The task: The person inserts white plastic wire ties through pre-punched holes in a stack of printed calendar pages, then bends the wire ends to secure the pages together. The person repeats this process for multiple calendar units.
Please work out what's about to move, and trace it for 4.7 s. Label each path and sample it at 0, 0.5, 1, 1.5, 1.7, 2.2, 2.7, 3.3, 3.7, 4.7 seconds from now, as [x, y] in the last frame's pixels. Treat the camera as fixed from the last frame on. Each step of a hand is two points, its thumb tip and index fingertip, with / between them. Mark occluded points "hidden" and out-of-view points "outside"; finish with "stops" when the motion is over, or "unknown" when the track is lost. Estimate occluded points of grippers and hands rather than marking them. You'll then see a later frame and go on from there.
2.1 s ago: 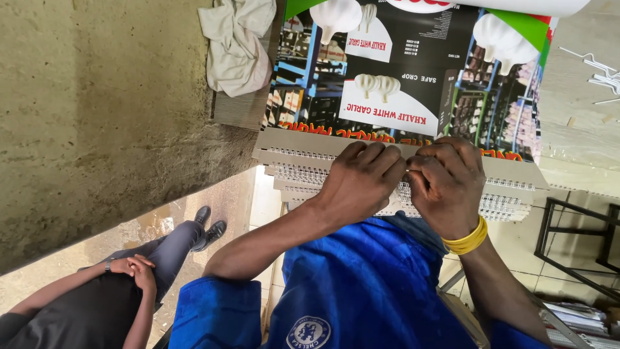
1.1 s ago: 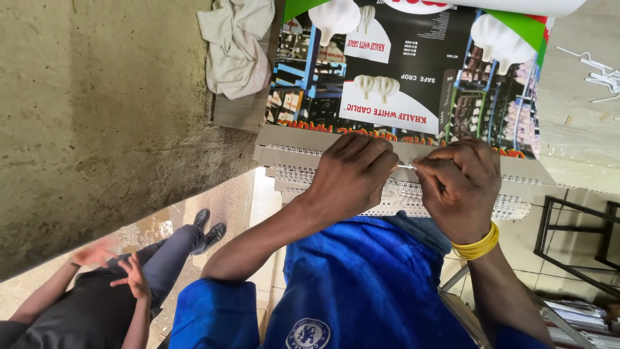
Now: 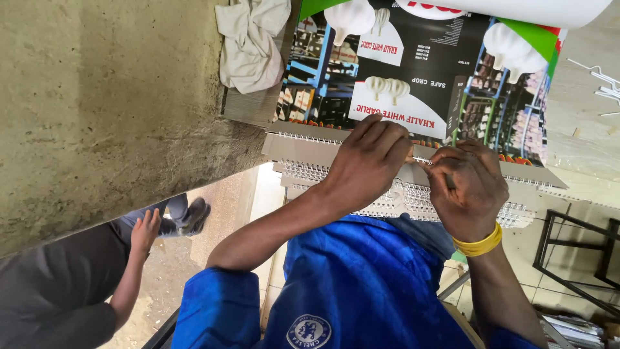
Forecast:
garlic-print spiral calendar: [414, 85] [416, 83] [409, 78] outside outside stops
white wire hanger: [416, 159] [418, 151] [417, 141] hidden hidden hidden hidden hidden hidden hidden
white wire hanger: hidden hidden hidden hidden hidden hidden hidden hidden [526, 84] [433, 168]
left hand: [408, 148]/[404, 151] [388, 146]/[414, 142] [391, 151]/[414, 145] [381, 156]/[387, 146] [395, 164]/[401, 155] [400, 164]/[402, 161] [388, 162]/[385, 164] [380, 180]/[371, 166] [373, 155]/[378, 161] [376, 178]/[367, 171]
right hand: [424, 155]/[433, 167] [428, 153]/[439, 162] [429, 142]/[438, 140] [616, 17]/outside [602, 55]/[615, 41] [613, 72]/[610, 70] [602, 82]/[602, 76] outside [541, 91]/[531, 75] [463, 171]/[459, 172]

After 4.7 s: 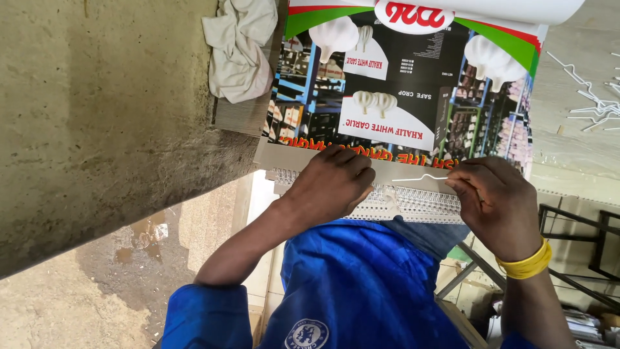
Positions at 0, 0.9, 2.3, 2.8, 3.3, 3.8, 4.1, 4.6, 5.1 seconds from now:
garlic-print spiral calendar: [399, 97] [400, 95] [404, 96] [407, 96] [410, 96] [415, 95] [414, 93] [410, 92] outside
white wire hanger: [426, 176] [419, 184] [382, 176] [409, 179] [408, 182] [408, 179] [417, 180] [401, 171] hidden
left hand: [370, 188]/[361, 182] [358, 178]/[364, 179] [364, 158]/[369, 166] [393, 175]/[393, 186] [385, 170]/[389, 177] [405, 165]/[395, 172] [423, 182]/[407, 177] [374, 166]/[392, 162] [380, 184]/[394, 176]
right hand: [456, 178]/[452, 180] [439, 190]/[444, 197] [398, 176]/[410, 171] [415, 166]/[413, 178] [421, 167]/[421, 184] [421, 168]/[423, 179] [418, 168]/[424, 178] [418, 161]/[428, 163] outside

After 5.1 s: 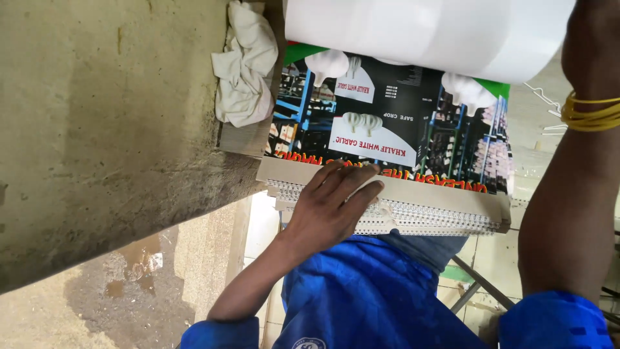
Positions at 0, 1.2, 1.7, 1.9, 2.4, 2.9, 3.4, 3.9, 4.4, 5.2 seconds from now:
garlic-print spiral calendar: [426, 34] [464, 53] stops
white wire hanger: hidden [490, 135] [433, 179] [421, 183] [386, 192] [379, 187] [367, 184] [366, 181] [393, 190] [393, 183]
left hand: [367, 194]/[379, 187] [372, 202]/[362, 195] [354, 186]/[357, 182] [350, 180]/[356, 185] [347, 179]/[355, 187] [319, 180]/[327, 184] [332, 173]/[334, 180] [334, 170]/[339, 174] [373, 183]/[382, 185] [373, 178]/[380, 179]
right hand: [603, 12]/outside [512, 145]/[508, 144] [453, 186]/[452, 182] [439, 193]/[442, 190] [404, 200]/[406, 198] [392, 195]/[395, 192] [382, 188]/[382, 188] [373, 184]/[383, 175] [390, 182]/[396, 186] [393, 185]/[396, 178]

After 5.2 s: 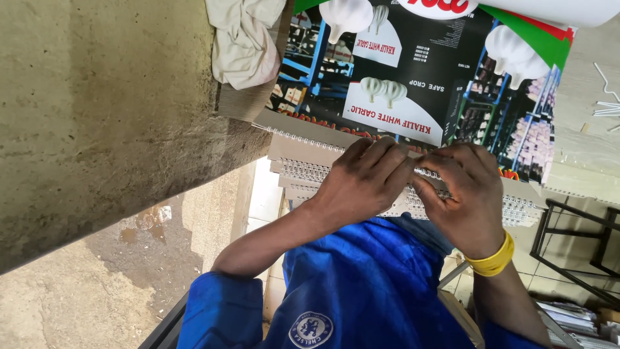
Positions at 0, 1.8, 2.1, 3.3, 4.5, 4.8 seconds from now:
garlic-print spiral calendar: [415, 83] hidden outside outside stops
garlic-print spiral calendar: hidden [406, 106] [413, 90] [421, 92] stops
left hand: [392, 164]/[400, 165] [353, 155]/[346, 136] [330, 28]/outside [361, 187]/[370, 162] [362, 182]/[372, 174] [352, 172]/[365, 173]

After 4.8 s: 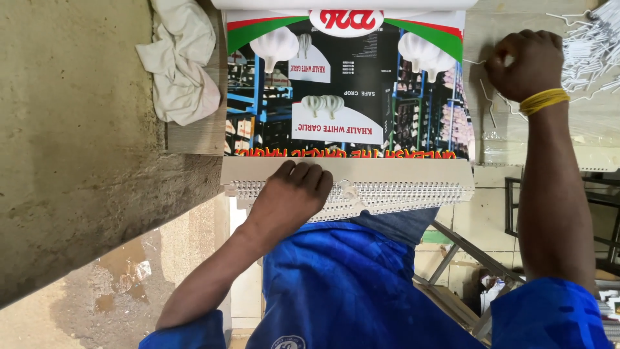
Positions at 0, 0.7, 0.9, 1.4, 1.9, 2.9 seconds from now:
white wire hanger: hidden hidden hidden [413, 159] [409, 161] [346, 175]
left hand: [305, 182]/[316, 180] [305, 188]/[319, 184] [308, 185]/[318, 180] [305, 184]/[315, 187] [324, 161]/[329, 157] [284, 166]/[289, 174]
right hand: [494, 61]/[502, 60] [506, 81]/[508, 86] [507, 71]/[514, 75] [427, 157]/[426, 157] [419, 163]/[419, 162] [352, 180]/[359, 176]

